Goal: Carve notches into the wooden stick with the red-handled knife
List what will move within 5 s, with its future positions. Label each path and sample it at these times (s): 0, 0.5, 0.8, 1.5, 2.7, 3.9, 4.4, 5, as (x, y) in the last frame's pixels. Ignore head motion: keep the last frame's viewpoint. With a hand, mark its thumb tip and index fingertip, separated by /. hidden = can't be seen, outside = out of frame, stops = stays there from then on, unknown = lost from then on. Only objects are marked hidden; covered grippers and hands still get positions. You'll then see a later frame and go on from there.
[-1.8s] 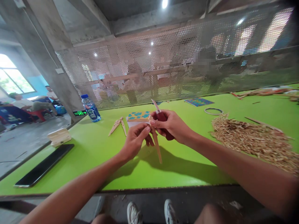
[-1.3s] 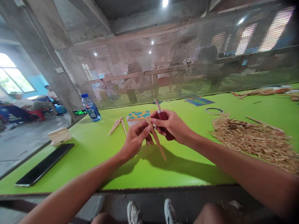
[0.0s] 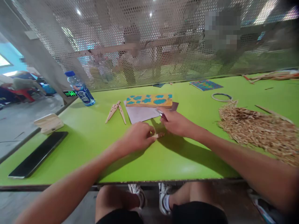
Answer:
notched wooden stick: (154, 137) (150, 143) (152, 142) (151, 140) (152, 142) (148, 147) stops
red-handled carving knife: (164, 117) (165, 125) (165, 126) (171, 133) (179, 134) (176, 142) (175, 146) (173, 147)
left hand: (157, 137)/(154, 140) (151, 141)/(151, 144) (151, 141)/(151, 147) (147, 138)/(148, 145) (149, 141)/(147, 148) (152, 145)/(150, 151) (150, 146)/(151, 152) (150, 146)/(150, 152)
right hand: (161, 120)/(155, 110) (163, 124)/(157, 117) (162, 125)/(157, 118) (174, 135)/(157, 127) (174, 135)/(160, 130) (178, 144)/(160, 143) (175, 147)/(161, 147) (173, 148)/(162, 148)

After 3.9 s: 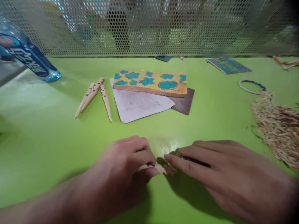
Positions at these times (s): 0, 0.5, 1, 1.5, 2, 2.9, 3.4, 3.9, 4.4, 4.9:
notched wooden stick: (149, 167) (150, 169) (152, 169) (151, 169) (150, 168) (154, 169) (156, 169) (156, 169) (151, 169) (149, 169)
red-handled carving knife: (199, 163) (198, 174) (195, 175) (193, 175) hidden hidden hidden hidden hidden hidden
left hand: (156, 165)/(152, 175) (151, 166)/(153, 178) (152, 165)/(151, 180) (154, 165)/(153, 178) (152, 164)/(148, 178) (150, 163)/(148, 181) (150, 163)/(146, 180) (149, 160)/(150, 180) (152, 164)/(144, 180) (151, 167)/(144, 180)
right hand: (201, 166)/(169, 161) (197, 175)/(170, 168) (195, 178)/(171, 171) (190, 182)/(170, 170) (200, 184)/(169, 170) (196, 181)/(168, 169) unknown

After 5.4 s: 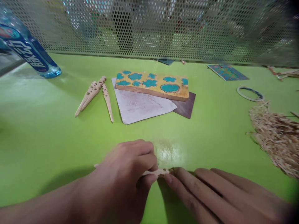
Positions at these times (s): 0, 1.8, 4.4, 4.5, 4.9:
notched wooden stick: (150, 172) (152, 172) (152, 166) (153, 166) (155, 160)
left hand: (153, 170)/(145, 183) (154, 169)/(145, 183) (156, 168)/(150, 172) (156, 169)/(150, 171) (154, 161)/(151, 163)

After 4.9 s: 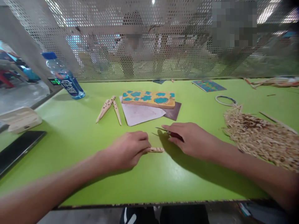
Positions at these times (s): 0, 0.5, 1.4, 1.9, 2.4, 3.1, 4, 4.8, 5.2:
notched wooden stick: (151, 149) (151, 148) (149, 153) (152, 161) (150, 160) (151, 162) (154, 162) (155, 162) (151, 158)
red-handled carving knife: (175, 135) (175, 133) (204, 112) (195, 122) (201, 151) (216, 172) (178, 177) (183, 178) (202, 152)
left hand: (150, 149)/(149, 154) (149, 146)/(149, 150) (150, 155)/(148, 154) (154, 165)/(152, 165) (149, 161)/(151, 167) (153, 162)/(149, 166) (147, 160)/(143, 165) (149, 158)/(144, 166) (155, 159)/(155, 161)
right hand: (170, 136)/(161, 129) (168, 133)/(161, 129) (190, 113)/(186, 110) (172, 127)/(182, 138) (186, 161)/(194, 182) (195, 205)/(203, 194) (188, 202)/(182, 205) (201, 204)/(193, 203) (184, 153)/(176, 153)

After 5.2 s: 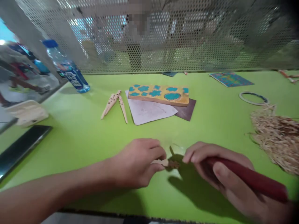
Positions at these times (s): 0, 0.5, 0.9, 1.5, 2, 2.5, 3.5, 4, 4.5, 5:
notched wooden stick: (159, 162) (158, 161) (156, 157) (150, 152) (139, 151) (139, 152) (140, 153) (140, 153) (139, 154) (149, 160)
red-handled carving knife: (231, 169) (215, 153) (224, 130) (195, 139) (173, 157) (170, 159) (169, 170) (170, 170) (174, 170) (179, 150)
left hand: (164, 165)/(163, 166) (166, 168)/(159, 162) (160, 161)/(155, 157) (148, 150)/(147, 155) (131, 147)/(134, 153) (131, 148)/(132, 155) (131, 151)/(133, 154) (131, 151)/(131, 157) (130, 150)/(131, 157) (147, 155)/(149, 163)
right hand: (204, 166)/(193, 165) (191, 142)/(182, 144) (206, 124)/(225, 112) (194, 142)/(178, 129) (169, 166)/(148, 152) (174, 169)/(148, 151) (176, 179)/(148, 156) (178, 181)/(149, 157) (178, 179)/(151, 156) (168, 154)/(159, 133)

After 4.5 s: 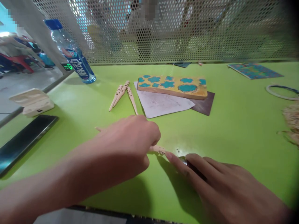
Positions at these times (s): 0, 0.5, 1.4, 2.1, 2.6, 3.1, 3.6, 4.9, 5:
notched wooden stick: (154, 149) (165, 156) (159, 149) (160, 154) (160, 154) stops
red-handled carving knife: (194, 169) (202, 147) (201, 153) (195, 171) (199, 175) (198, 177) (200, 177) stops
left hand: (143, 144)/(144, 152) (162, 151)/(165, 160) (171, 118)/(165, 121) (178, 131)/(165, 126) (173, 130)/(165, 132) (173, 131)/(166, 129) (176, 134)/(167, 128) (173, 131)/(166, 134) (173, 131)/(167, 134)
right hand: (198, 179)/(167, 152) (188, 150)/(176, 127) (186, 157)/(174, 139) (199, 182)/(167, 164) (207, 186)/(172, 168) (203, 185)/(171, 165) (204, 182)/(173, 167) (207, 186)/(170, 166) (210, 188)/(171, 168)

